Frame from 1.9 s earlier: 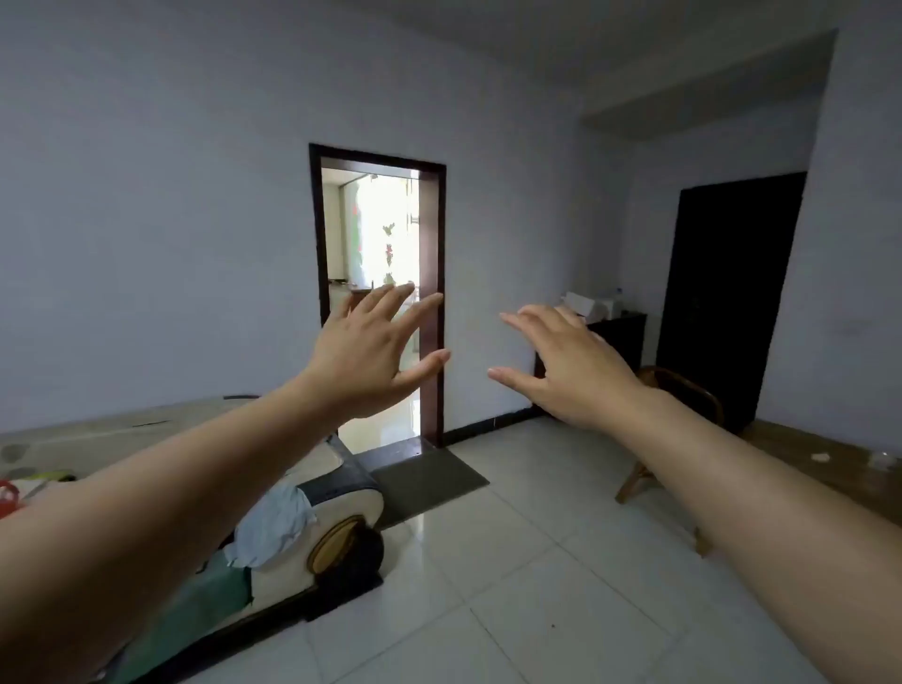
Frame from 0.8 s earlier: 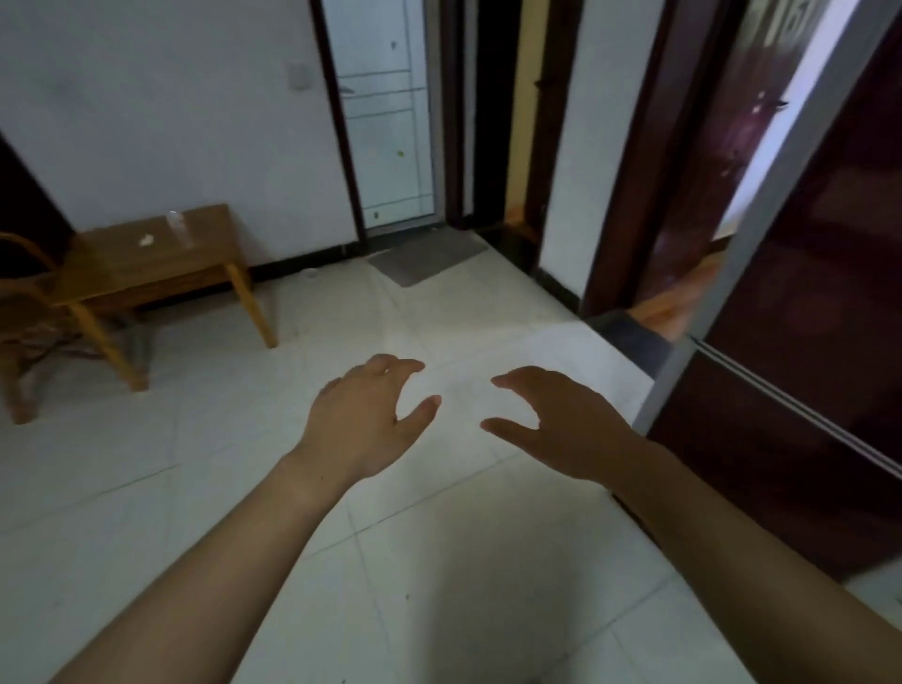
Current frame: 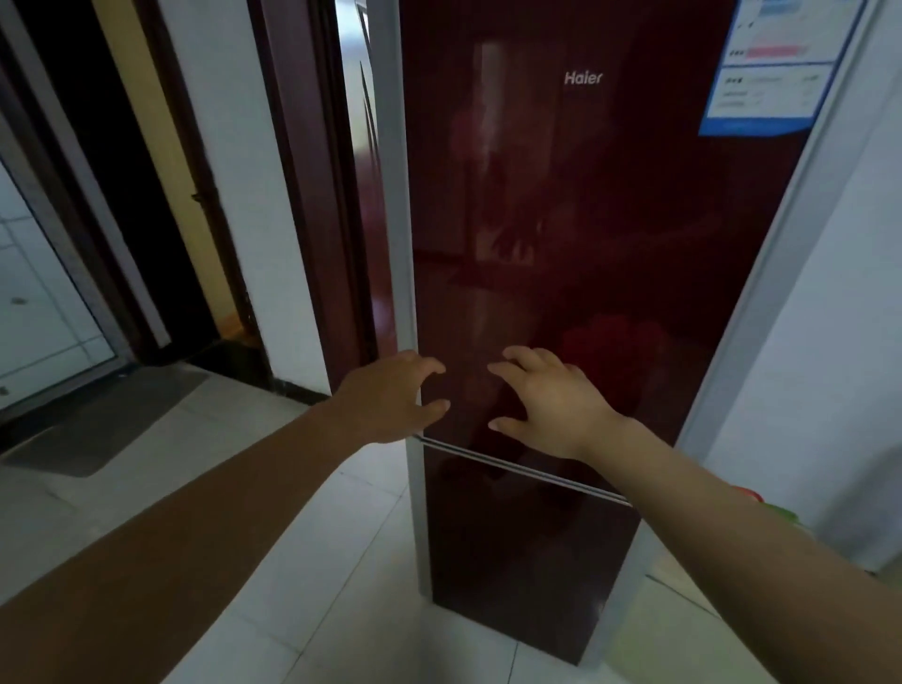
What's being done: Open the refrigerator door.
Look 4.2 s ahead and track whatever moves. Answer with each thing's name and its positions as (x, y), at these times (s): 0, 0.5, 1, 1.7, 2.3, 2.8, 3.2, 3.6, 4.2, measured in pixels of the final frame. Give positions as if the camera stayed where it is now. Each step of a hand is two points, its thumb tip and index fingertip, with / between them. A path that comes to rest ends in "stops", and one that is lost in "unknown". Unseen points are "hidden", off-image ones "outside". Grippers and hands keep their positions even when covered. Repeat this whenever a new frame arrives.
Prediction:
maroon upper refrigerator door: (592, 226) (592, 226) (592, 221) (596, 224) (588, 231) (581, 271) (629, 330) (686, 347) (852, 370)
left hand: (452, 401)/(444, 367) (386, 284)/(391, 273) (401, 228)/(404, 210) (412, 238)/(401, 216) (377, 284)/(359, 239) (347, 379)/(339, 301) (404, 586)/(420, 513) outside/(694, 619) unknown
right hand: (488, 423)/(488, 357) (418, 299)/(429, 256) (434, 267)/(459, 215) (464, 277)/(487, 220) (441, 317)/(465, 254) (399, 409)/(446, 323) (449, 612)/(549, 457) outside unknown

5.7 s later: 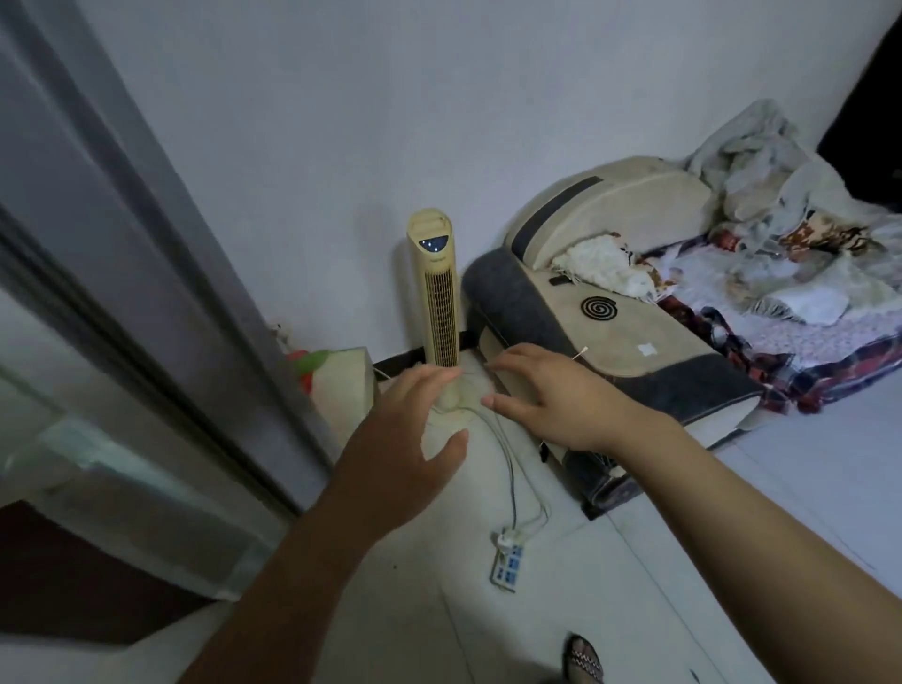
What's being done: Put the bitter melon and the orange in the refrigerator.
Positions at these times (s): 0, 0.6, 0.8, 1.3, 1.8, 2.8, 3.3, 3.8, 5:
green bitter melon: (311, 361) (311, 361) (311, 361) (311, 361) (311, 361) (311, 361) (283, 376) (280, 368) (285, 323)
orange: (256, 395) (256, 395) (256, 395) (256, 395) (256, 395) (260, 396) (262, 400) (268, 394) (295, 344)
left hand: (468, 427)/(462, 366) (520, 380)/(491, 352) (498, 337)/(474, 318) (378, 263)/(364, 262) (292, 313)/(279, 320) (269, 380)/(253, 384) (274, 385)/(246, 386) (279, 376)/(243, 384) (307, 310)/(264, 329)
right hand: (482, 393)/(481, 359) (542, 360)/(527, 347) (519, 321)/(507, 315) (396, 255)/(396, 256) (289, 287)/(286, 290) (279, 350)/(268, 354) (297, 365)/(283, 365) (301, 354)/(280, 353) (296, 297)/(278, 302)

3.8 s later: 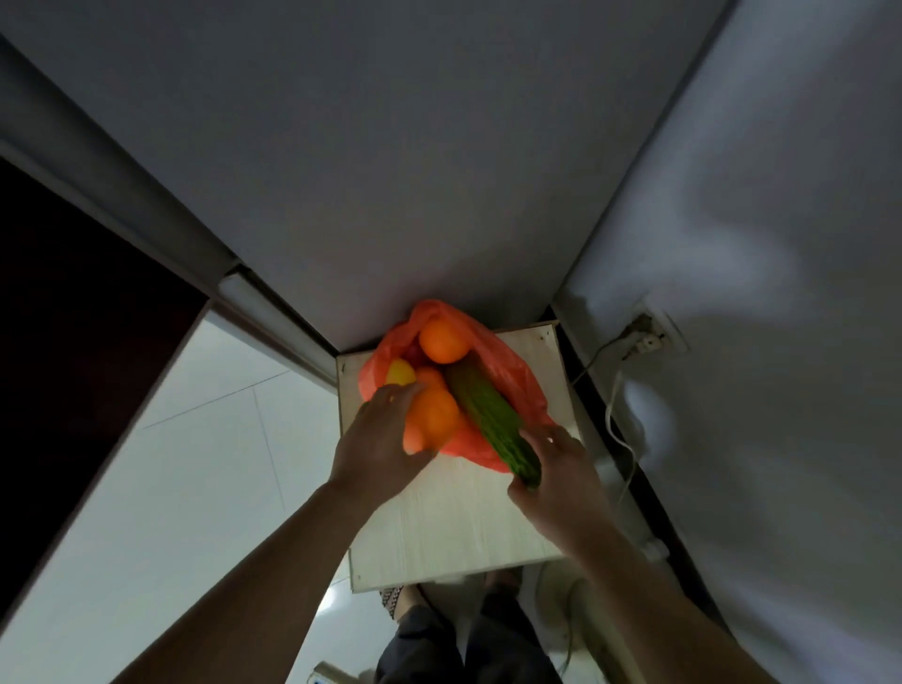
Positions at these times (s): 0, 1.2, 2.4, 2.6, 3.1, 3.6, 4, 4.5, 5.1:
green bitter melon: (496, 420) (321, 683) outside outside outside outside outside outside outside
orange: (430, 416) outside outside outside outside outside outside outside outside
left hand: (441, 451)/(421, 380) outside unknown
right hand: (514, 478)/(517, 423) outside outside outside unknown

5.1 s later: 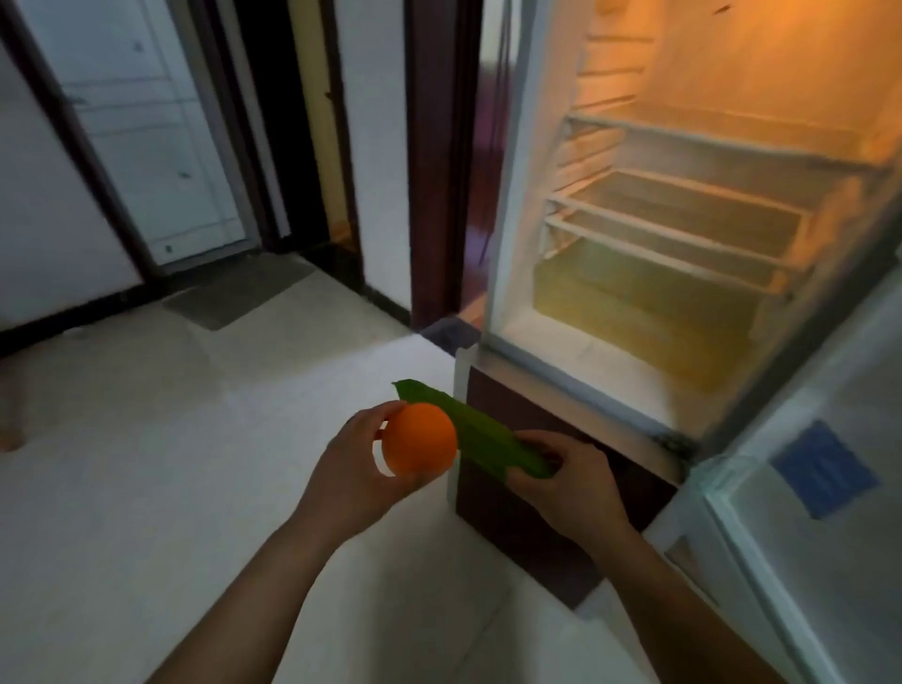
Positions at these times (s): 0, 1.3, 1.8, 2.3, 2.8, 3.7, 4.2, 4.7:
green bitter melon: (476, 433) (740, 117) (762, 131) (801, 132) (818, 128) (845, 122) (857, 116) (846, 106)
orange: (419, 440) (667, 92) (697, 87) (740, 95) (736, 95) (738, 97) (737, 95) (741, 89)
left hand: (438, 473)/(404, 397) (671, 116)/(674, 59) (695, 111)/(705, 54) (737, 121)/(750, 66) (737, 113)/(743, 68) (739, 119)/(747, 68) (737, 115)/(744, 68) (739, 110)/(747, 61)
right hand: (505, 472)/(507, 434) (731, 120)/(763, 100) (740, 111)/(772, 91) (757, 123)/(808, 91) (793, 127)/(827, 97) (799, 115)/(838, 101) (821, 112)/(850, 100) (805, 81)/(837, 66)

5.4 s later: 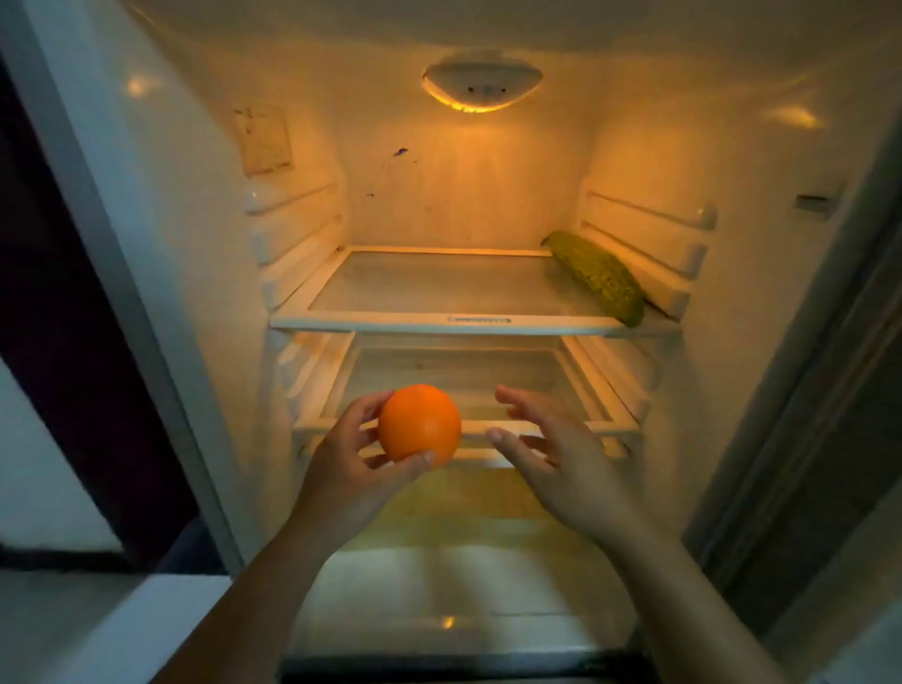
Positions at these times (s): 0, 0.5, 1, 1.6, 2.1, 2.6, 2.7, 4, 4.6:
orange: (419, 424) (416, 450) (468, 431) (534, 450) (540, 502) (548, 520) (556, 520) (541, 560) (529, 566)
translucent crisper drawer: (458, 511) (458, 511) (458, 511) (458, 511) (458, 511) (458, 511) (458, 511) (458, 511) (449, 529)
left hand: (442, 461)/(405, 392) (424, 450)/(393, 411) (426, 427)/(422, 399) (436, 504)/(446, 454) (431, 516)/(414, 445) (438, 541)/(417, 471) (445, 528)/(424, 462) (419, 575)/(431, 508) (428, 614)/(419, 549)
right hand: (493, 431)/(491, 383) (424, 494)/(440, 412) (458, 457)/(482, 393) (522, 478)/(549, 409) (527, 532)/(554, 446) (539, 568)/(561, 479) (547, 564)/(568, 478) (521, 600)/(549, 513) (511, 605)/(537, 519)

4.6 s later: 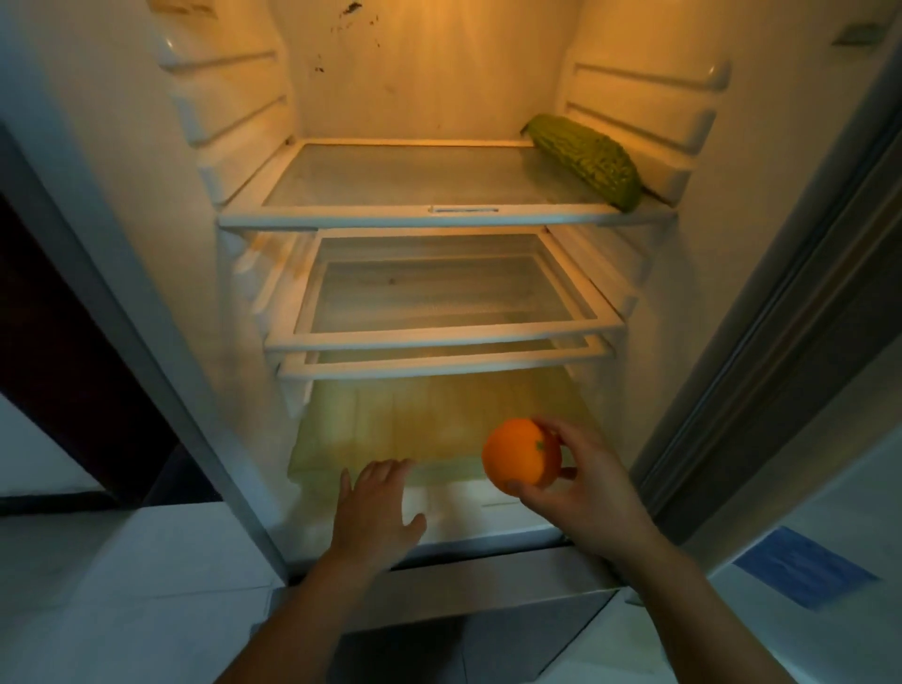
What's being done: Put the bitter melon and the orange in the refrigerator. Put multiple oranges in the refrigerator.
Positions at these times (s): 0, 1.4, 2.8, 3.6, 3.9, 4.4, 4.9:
orange: (521, 456) (397, 453) (376, 443) (376, 443) (376, 443) hidden hidden
translucent crisper drawer: (444, 427) (467, 482) (436, 478) (436, 478) (436, 478) hidden hidden
left hand: (426, 506)/(411, 451) (388, 487)/(366, 451) (402, 505)/(401, 488) outside/(537, 660) outside unknown
right hand: (509, 489)/(531, 411) (389, 463)/(400, 416) (452, 481)/(460, 455) outside outside unknown

